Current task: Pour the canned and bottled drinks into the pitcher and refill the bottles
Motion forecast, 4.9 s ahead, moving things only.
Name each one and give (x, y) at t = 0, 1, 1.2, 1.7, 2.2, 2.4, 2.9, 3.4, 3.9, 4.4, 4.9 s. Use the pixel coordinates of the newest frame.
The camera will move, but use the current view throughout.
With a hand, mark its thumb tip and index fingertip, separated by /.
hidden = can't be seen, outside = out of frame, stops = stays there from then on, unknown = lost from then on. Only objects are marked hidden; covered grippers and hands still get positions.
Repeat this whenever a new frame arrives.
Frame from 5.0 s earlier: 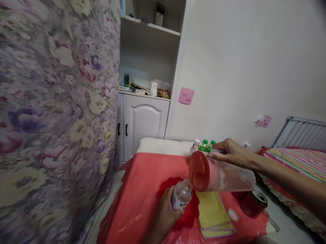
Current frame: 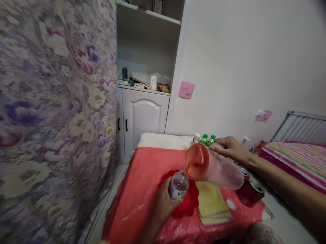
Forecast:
white bottle cap: (231, 204) (231, 204) (231, 204) (232, 202) (233, 208) (209, 198) (191, 175) (184, 173) stops
right hand: (210, 147)/(223, 153) (237, 168)/(234, 178) (234, 174)/(232, 175) (232, 206)/(229, 197) (232, 211)/(228, 203) (210, 205)/(205, 192) (191, 181)/(186, 168) (185, 179)/(176, 171) (188, 179)/(175, 174) (180, 181)/(181, 168) (182, 180)/(181, 171)

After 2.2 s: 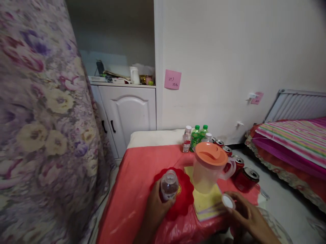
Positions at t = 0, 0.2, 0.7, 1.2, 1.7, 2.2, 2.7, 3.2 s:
white bottle cap: (228, 201) (201, 197) (180, 176) (171, 176) stops
right hand: (226, 205)/(223, 197) (202, 204)/(197, 190) (181, 182)/(174, 168) (173, 182)/(162, 176) (176, 182)/(160, 179) (167, 186)/(168, 170) (170, 184)/(169, 174) (169, 183)/(170, 178)

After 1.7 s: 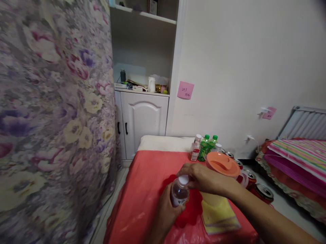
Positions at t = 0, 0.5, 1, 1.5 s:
right hand: (189, 185)/(175, 180) (181, 188)/(181, 173) (183, 186)/(182, 177) (182, 185)/(183, 181)

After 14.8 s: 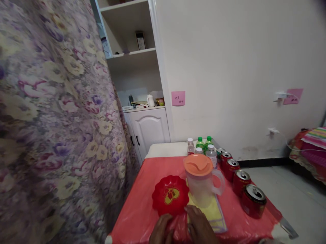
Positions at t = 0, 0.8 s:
right hand: (194, 227)/(184, 209) (195, 237)/(184, 226)

